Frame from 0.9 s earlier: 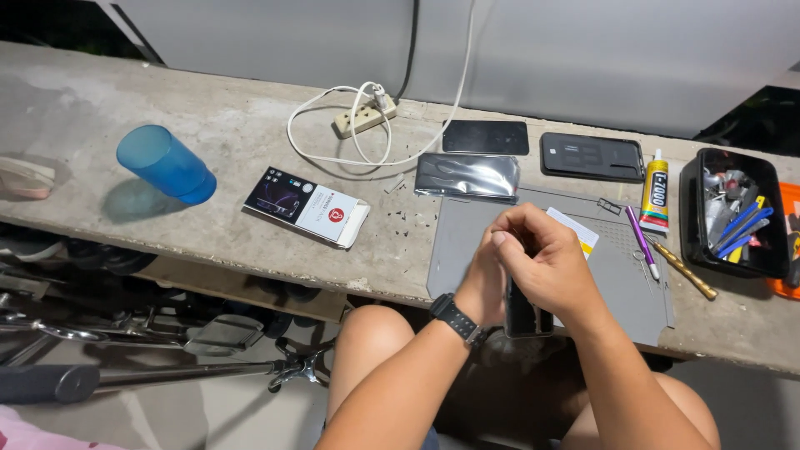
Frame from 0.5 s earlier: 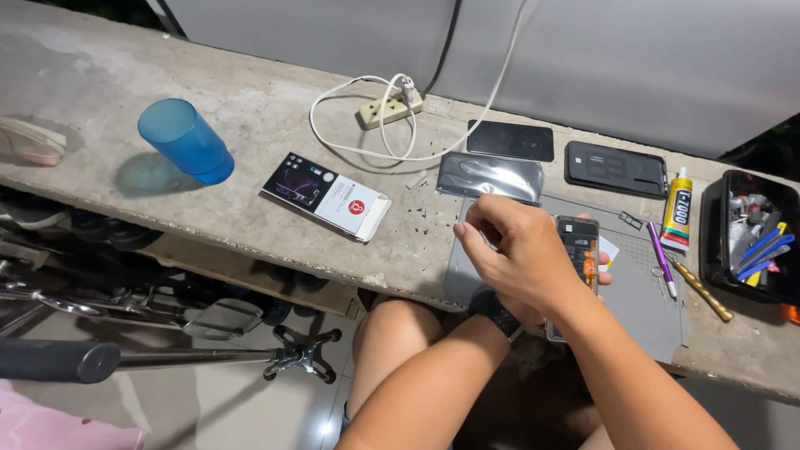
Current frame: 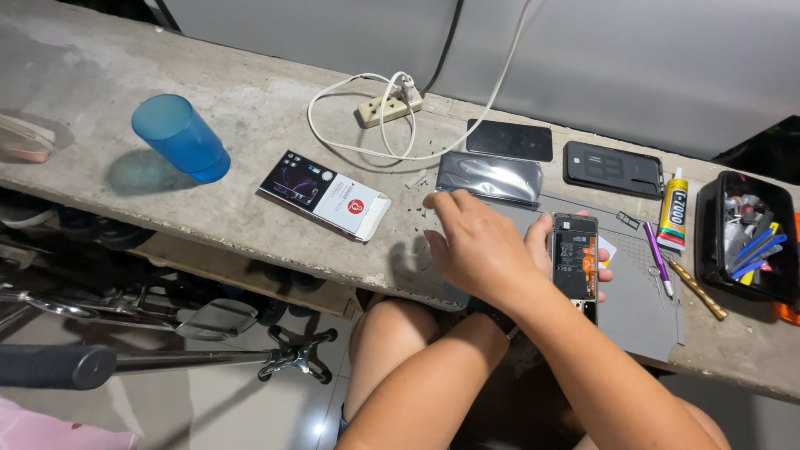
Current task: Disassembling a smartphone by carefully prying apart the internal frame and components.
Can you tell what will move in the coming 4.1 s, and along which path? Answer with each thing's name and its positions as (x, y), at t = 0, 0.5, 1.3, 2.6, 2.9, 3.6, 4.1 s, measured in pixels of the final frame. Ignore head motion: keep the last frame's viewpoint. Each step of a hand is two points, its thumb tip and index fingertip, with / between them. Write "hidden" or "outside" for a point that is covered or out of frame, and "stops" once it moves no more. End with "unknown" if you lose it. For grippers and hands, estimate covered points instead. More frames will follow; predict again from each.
opened smartphone with exposed battery: (575, 273) (578, 278) (577, 279) (562, 250) (556, 248) (560, 249) (563, 250)
left hand: (554, 214)/(590, 215) (551, 214)/(598, 214) (552, 215)/(602, 214) (529, 226)/(574, 211) (525, 235)/(561, 200) (529, 238)/(562, 200) (534, 241)/(566, 201)
right hand: (439, 235)/(433, 207) (442, 236)/(445, 236) (452, 230)/(436, 173) (567, 250)/(560, 238) (566, 252)/(560, 240) (569, 253)/(565, 241) (578, 249)/(570, 238)

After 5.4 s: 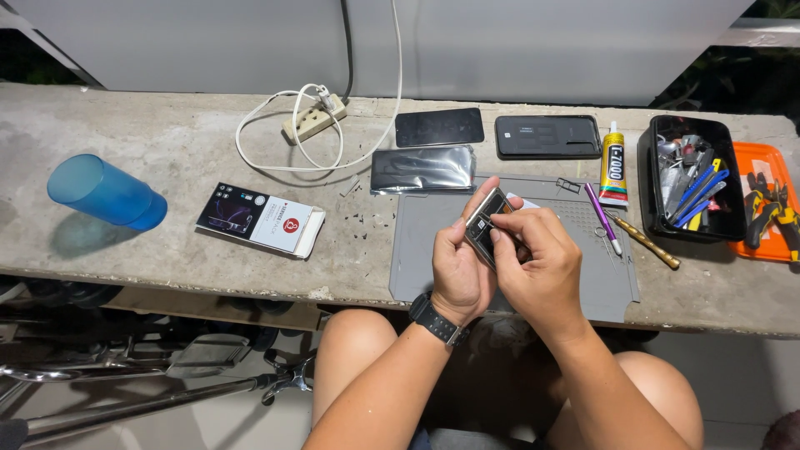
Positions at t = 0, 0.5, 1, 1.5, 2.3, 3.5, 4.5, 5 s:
opened smartphone with exposed battery: (495, 230) (496, 230) (495, 230) (495, 230) (495, 230) (496, 230) (496, 233) (498, 248)
left hand: (461, 227)/(492, 181) (462, 226)/(493, 179) (461, 226)/(491, 179) (462, 227)/(491, 181) (463, 226)/(493, 179) (463, 226)/(489, 180) (463, 224)/(489, 179) (447, 213)/(471, 185)
right hand: (499, 229)/(493, 218) (500, 229)/(491, 221) (497, 229)/(491, 221) (501, 230)/(495, 219) (498, 227)/(493, 219) (497, 227)/(487, 218) (502, 225)/(498, 216) (517, 220)/(515, 212)

